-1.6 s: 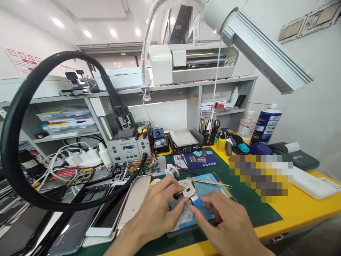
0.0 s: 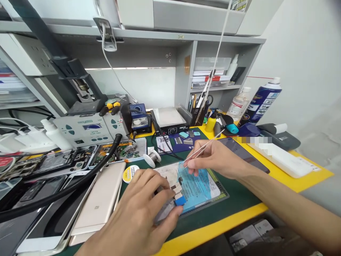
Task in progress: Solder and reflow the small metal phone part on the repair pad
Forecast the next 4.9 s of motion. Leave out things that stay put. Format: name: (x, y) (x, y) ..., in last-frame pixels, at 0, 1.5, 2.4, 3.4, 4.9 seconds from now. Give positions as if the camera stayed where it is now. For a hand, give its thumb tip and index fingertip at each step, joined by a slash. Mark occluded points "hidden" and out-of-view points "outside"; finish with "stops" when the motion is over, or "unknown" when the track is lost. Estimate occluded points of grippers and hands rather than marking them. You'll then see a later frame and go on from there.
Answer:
metal phone part with black flex cable and blue tab: (177, 193) (168, 188) stops
metal tweezers: (203, 147) (224, 184) stops
left hand: (176, 206)/(178, 201) (162, 200)/(170, 194) (163, 199)/(171, 195) (163, 196)/(168, 200) (164, 194)/(167, 198)
right hand: (189, 167)/(196, 163) (190, 186)/(191, 190) stops

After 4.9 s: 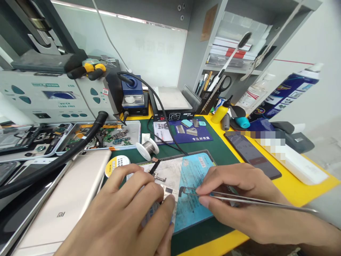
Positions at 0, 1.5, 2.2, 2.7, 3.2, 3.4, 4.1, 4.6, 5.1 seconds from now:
metal phone part with black flex cable and blue tab: (168, 194) (168, 194) (168, 194) (173, 200) (161, 194) (157, 192) (171, 203) (168, 201) (168, 201)
metal tweezers: (253, 202) (251, 199) (250, 198) (252, 195) (256, 190) (252, 191) (257, 175) (264, 161) (260, 161)
small metal bracket: (160, 178) (160, 178) (160, 178) (160, 178) (160, 178) (160, 178) (160, 178) (160, 178) (167, 173)
left hand: (164, 207)/(167, 211) (165, 209)/(170, 208) (162, 211)/(172, 206) (162, 211)/(174, 205) (153, 201)/(168, 194) (152, 194)/(164, 193) (178, 222)/(187, 215) (131, 179)/(139, 171) (165, 176)/(162, 173)
right hand: (203, 198)/(203, 202) (203, 197)/(201, 201) (202, 198)/(202, 200) (205, 192)/(203, 195) (212, 198)/(204, 188) (213, 202)/(203, 192) (217, 182)/(209, 176) (226, 161)/(213, 161) (229, 165)/(216, 162)

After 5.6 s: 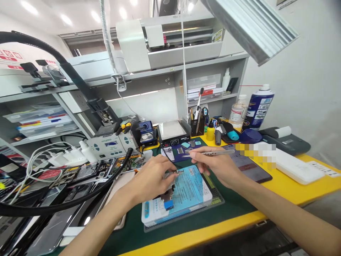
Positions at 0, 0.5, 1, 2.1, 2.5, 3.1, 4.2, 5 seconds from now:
metal tweezers: (204, 154) (211, 148) (208, 152) (192, 171) stops
small metal bracket: (177, 173) (190, 171) (189, 172) hidden hidden hidden hidden hidden
left hand: (177, 175)/(176, 174) (188, 174)/(187, 172) (147, 164)/(147, 166) unknown
right hand: (190, 153)/(189, 156) (193, 148)/(192, 147) (192, 157)/(190, 156) (181, 182)/(182, 180) (179, 181)/(181, 179) (180, 182)/(181, 179) stops

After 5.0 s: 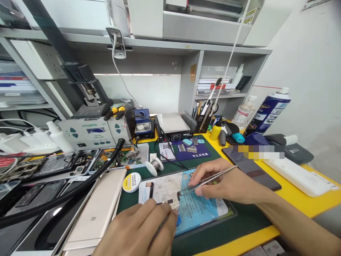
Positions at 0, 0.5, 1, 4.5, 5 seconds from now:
metal tweezers: (209, 178) (208, 178) (208, 177) (209, 178) (213, 168)
right hand: (194, 195)/(192, 188) (194, 195)/(191, 187) (194, 195)/(191, 187) (203, 194)/(194, 183) (203, 167)/(208, 173)

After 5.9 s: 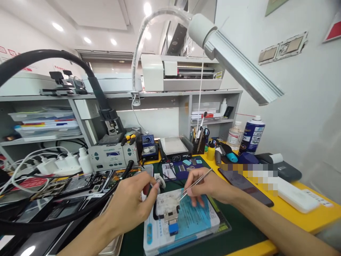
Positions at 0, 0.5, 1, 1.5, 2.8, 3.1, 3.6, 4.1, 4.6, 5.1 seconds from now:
metal tweezers: (195, 183) (199, 187) (198, 186) (197, 188) (198, 187) (199, 185) (221, 156) (206, 176) (204, 185) (207, 174)
left hand: (156, 186)/(154, 192) (166, 213)/(164, 205) (165, 218)/(172, 215) (171, 226)/(172, 217) (136, 182)/(138, 187) (144, 193)/(148, 196) (151, 206)/(156, 211) (151, 207)/(156, 213) (154, 208)/(160, 211) (152, 208)/(156, 208)
right hand: (186, 194)/(189, 190) (188, 195)/(191, 195) (186, 196)/(190, 196) (186, 196)/(190, 197) (186, 195)/(190, 197) (186, 195)/(188, 196) (205, 150)/(201, 152) (195, 184)/(191, 179) (194, 191)/(190, 186) (193, 180)/(190, 178)

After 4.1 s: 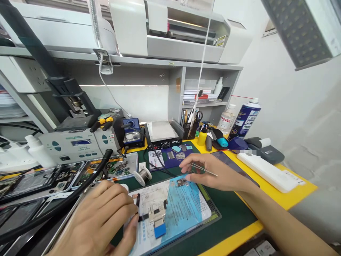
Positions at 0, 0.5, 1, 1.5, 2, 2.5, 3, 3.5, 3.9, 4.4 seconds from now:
metal phone part with black flex cable and blue tab: (157, 215) (157, 215) (157, 215) (160, 216) (160, 220) (160, 223) (159, 223) (159, 222) (159, 219) (159, 218)
metal tweezers: (200, 168) (197, 178) (202, 166) (194, 174) (196, 173) (198, 174) stops
small metal bracket: (182, 182) (181, 182) (183, 175) (177, 181) (175, 185) stops
left hand: (131, 212)/(137, 220) (135, 214)/(143, 219) (132, 213)/(138, 215) (157, 225)/(159, 216) (162, 233)/(159, 233) (160, 236)/(158, 231) (158, 235)/(159, 229) (160, 237)/(159, 229) (156, 231)/(157, 227) (157, 225)/(159, 223)
right hand: (187, 178)/(182, 171) (185, 185)/(181, 179) (184, 174)/(181, 172) (177, 182)/(178, 179) (177, 178)/(179, 177) (177, 180)/(181, 178) (176, 181)/(180, 179) (177, 181)/(181, 179) (178, 180)/(180, 178) (180, 179)/(181, 178)

